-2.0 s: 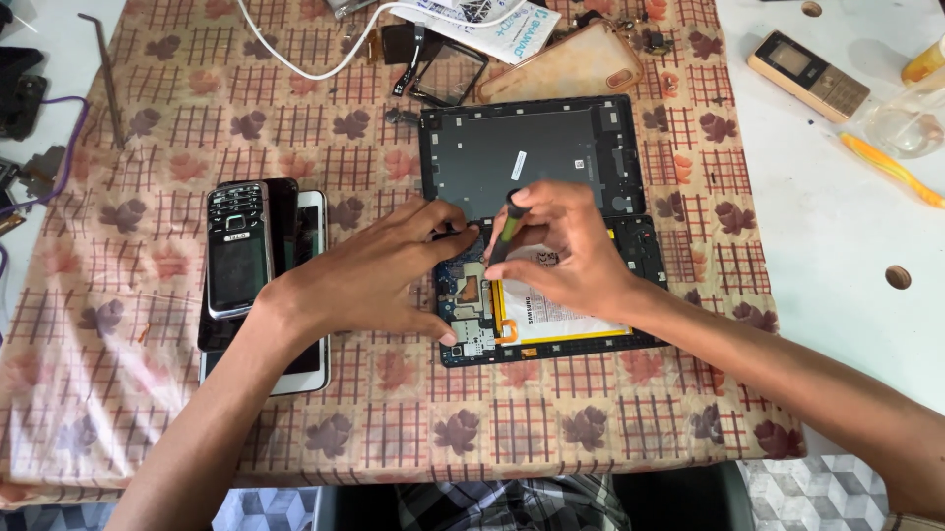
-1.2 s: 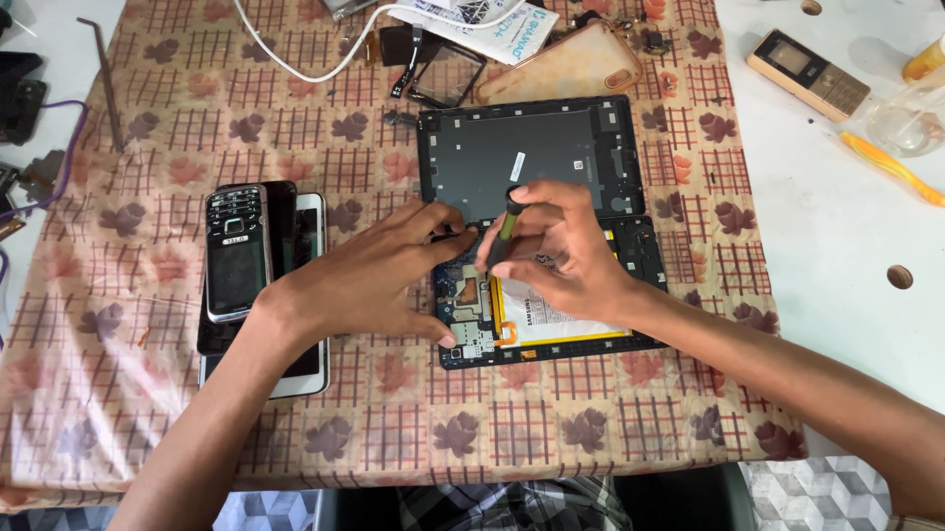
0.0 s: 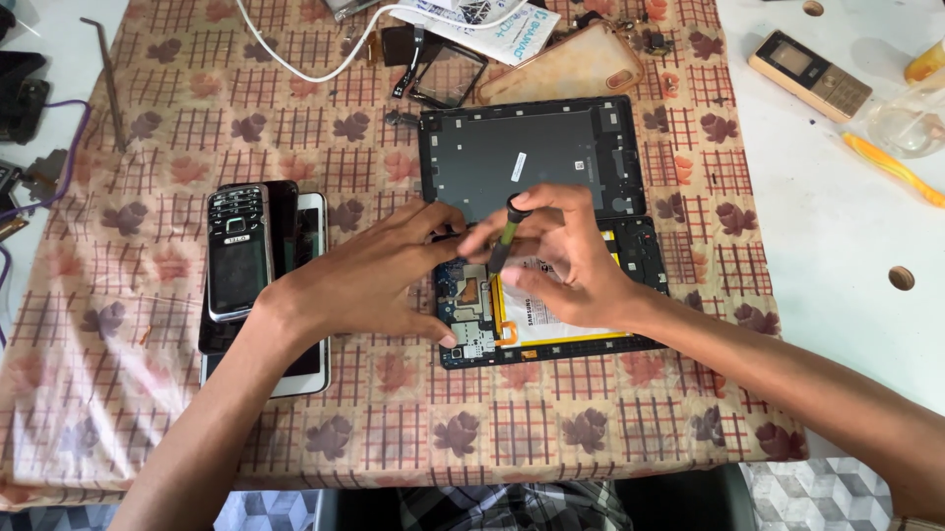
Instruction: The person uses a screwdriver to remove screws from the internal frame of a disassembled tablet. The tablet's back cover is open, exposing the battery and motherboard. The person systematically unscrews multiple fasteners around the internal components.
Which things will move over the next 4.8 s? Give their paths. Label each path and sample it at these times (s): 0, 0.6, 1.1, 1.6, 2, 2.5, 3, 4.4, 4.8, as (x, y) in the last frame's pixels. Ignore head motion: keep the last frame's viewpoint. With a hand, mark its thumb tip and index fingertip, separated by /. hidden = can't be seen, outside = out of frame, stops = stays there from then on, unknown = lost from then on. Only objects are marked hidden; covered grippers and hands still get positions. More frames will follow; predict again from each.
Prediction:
black and green precision screwdriver: (506, 237) (518, 225) (540, 200) (577, 156) (588, 147) (555, 175) (510, 199) (481, 240) (484, 233)
left hand: (439, 354)/(461, 247) (449, 350)/(464, 247) (496, 292)/(491, 264) (466, 212)/(467, 203) (472, 185)/(479, 173) (476, 313)/(491, 230) (442, 368)/(474, 230) (441, 350)/(454, 248) (442, 352)/(457, 247)
right hand: (504, 276)/(516, 211) (507, 257)/(534, 188) (526, 237)/(572, 160) (556, 192)/(623, 105) (563, 184)/(631, 95) (536, 213)/(576, 115) (502, 238)/(522, 146) (484, 249)/(470, 206) (467, 266)/(475, 200)

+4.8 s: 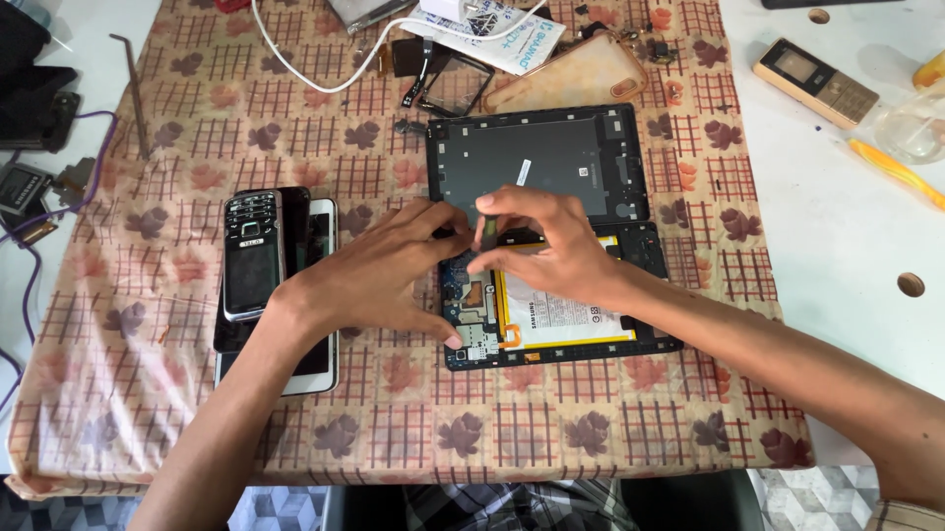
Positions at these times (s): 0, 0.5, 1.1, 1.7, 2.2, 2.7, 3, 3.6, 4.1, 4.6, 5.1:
black and green precision screwdriver: (489, 233) (493, 218) (483, 231) (491, 214) (489, 218) (494, 212) (493, 214) (505, 200) (517, 193) (605, 168) (603, 180)
left hand: (448, 351)/(463, 249) (445, 351)/(472, 240) (447, 353)/(470, 230) (448, 352)/(470, 237) (449, 349)/(469, 234) (451, 351)/(471, 237) (448, 355)/(473, 234) (472, 300)/(479, 232) (483, 271)/(478, 253) (485, 202)/(488, 188) (484, 268)/(489, 229)
right hand: (473, 266)/(479, 200) (478, 252)/(492, 185) (483, 251)/(475, 203) (488, 237)/(489, 180) (484, 263)/(499, 190) (488, 242)/(495, 177) (488, 243)/(497, 185) (498, 233)/(528, 171) (507, 222)/(546, 155) (591, 186)/(653, 121) (586, 207)/(637, 129)

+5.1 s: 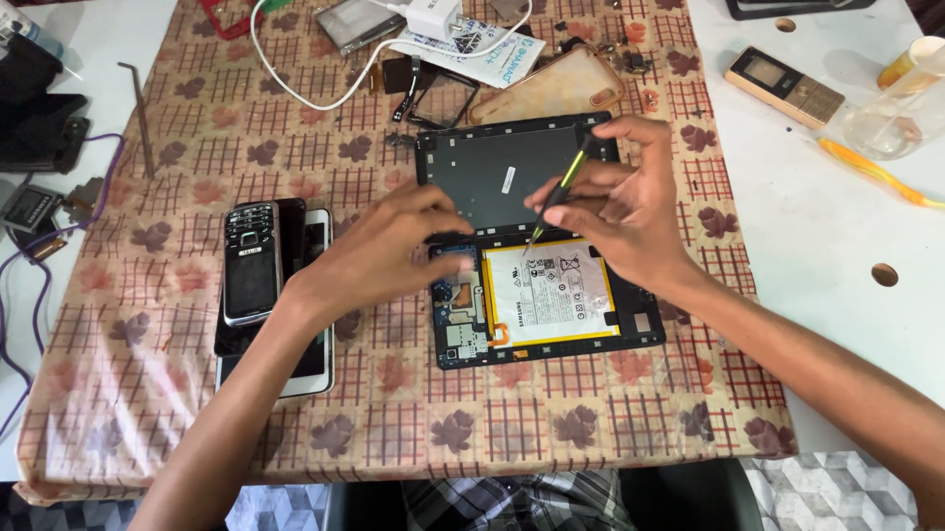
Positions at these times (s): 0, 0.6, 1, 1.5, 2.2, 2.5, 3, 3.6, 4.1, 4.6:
black and green precision screwdriver: (565, 183) (504, 281) (492, 304) (472, 326) (459, 345) (461, 326) (453, 336) (455, 337) (455, 334) (445, 339)
left hand: (459, 273)/(464, 234) (422, 373)/(453, 243) (413, 371)/(457, 243) stops
right hand: (551, 209)/(593, 133) (500, 304)/(522, 243) (492, 331)/(499, 267) (479, 345)/(470, 293) (459, 385)/(448, 332) (462, 368)/(455, 301) (457, 362)/(436, 321) (450, 363)/(443, 323) (462, 361)/(451, 314) (453, 374)/(443, 322)

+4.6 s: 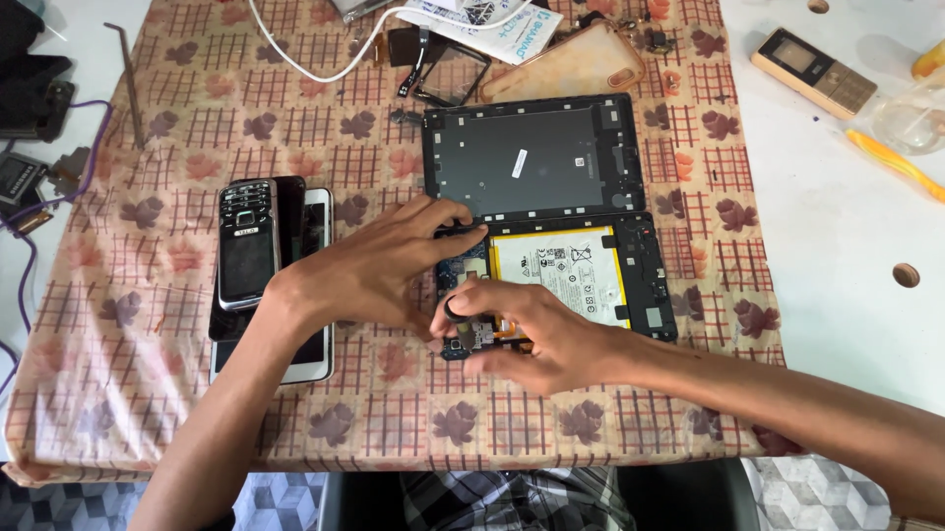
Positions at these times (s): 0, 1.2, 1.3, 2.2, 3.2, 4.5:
black and green precision screwdriver: (464, 326) (480, 316) (486, 313) (478, 320) (483, 314) (510, 275)
left hand: (425, 357)/(485, 232) (448, 328)/(483, 227) (440, 300)/(476, 232) (453, 279)/(485, 226) (449, 308)/(470, 253) (447, 314)/(478, 251)
right hand: (468, 362)/(465, 310) (482, 359)/(486, 295) (478, 346)/(486, 290) (486, 342)/(484, 300) (488, 338)/(498, 290) (500, 297)/(543, 231)

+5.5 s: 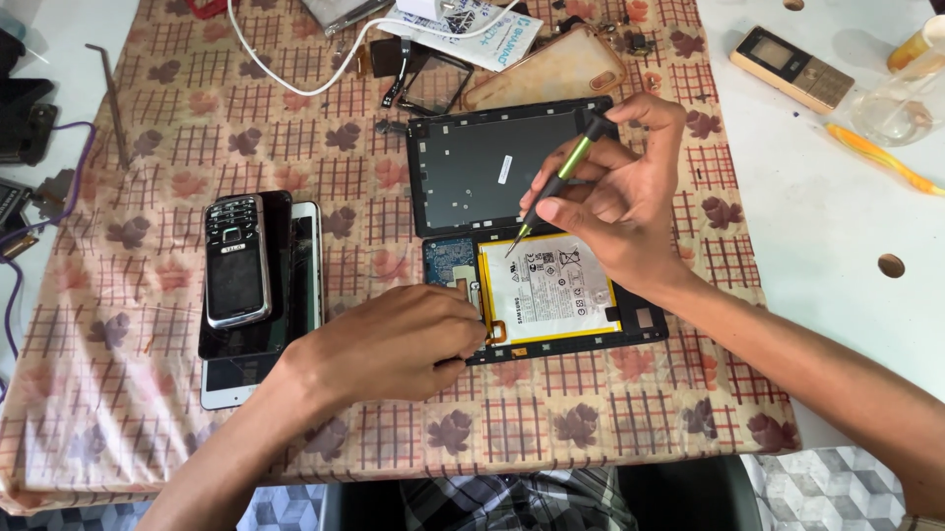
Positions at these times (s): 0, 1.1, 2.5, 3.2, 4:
black and green precision screwdriver: (557, 180) (546, 195) (540, 203) (512, 253) (476, 304)
left hand: (444, 359)/(443, 359) (462, 376)/(475, 340) (446, 343)/(457, 340) (420, 354)/(420, 306) (412, 384)/(439, 234)
right hand: (546, 205)/(607, 131) (536, 218)/(592, 148) (530, 224)/(582, 155) (505, 280)/(544, 208) (474, 333)/(495, 282)

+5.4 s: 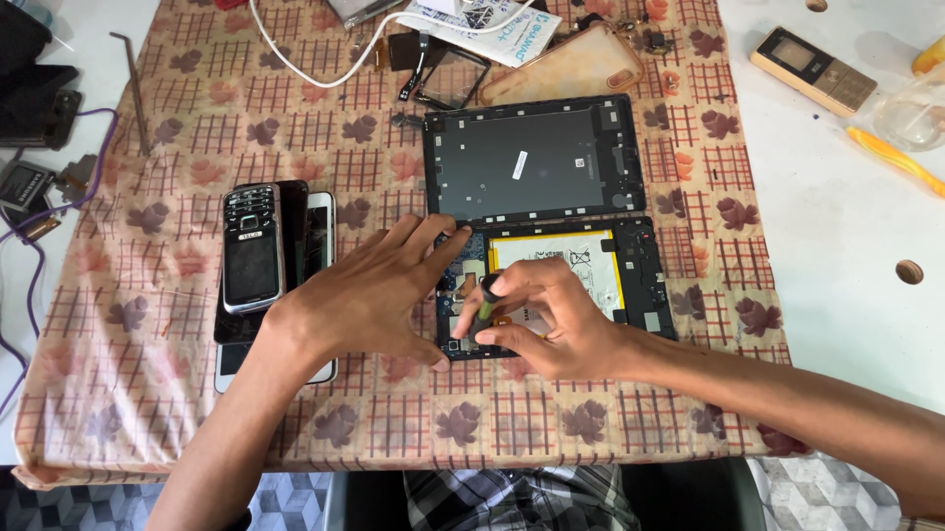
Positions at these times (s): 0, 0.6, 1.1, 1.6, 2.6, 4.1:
black and green precision screwdriver: (486, 308) (479, 317) (481, 305) (504, 273) (565, 187) (598, 154)
left hand: (425, 370)/(460, 226) (423, 368)/(460, 227) (424, 365)/(461, 227) (458, 357)/(467, 279) (463, 352)/(465, 346) (473, 170)/(483, 162)
right hand: (481, 335)/(494, 288) (470, 351)/(481, 294) (480, 335)/(490, 283) (497, 301)/(527, 237) (549, 218)/(608, 138) (583, 177)/(654, 103)

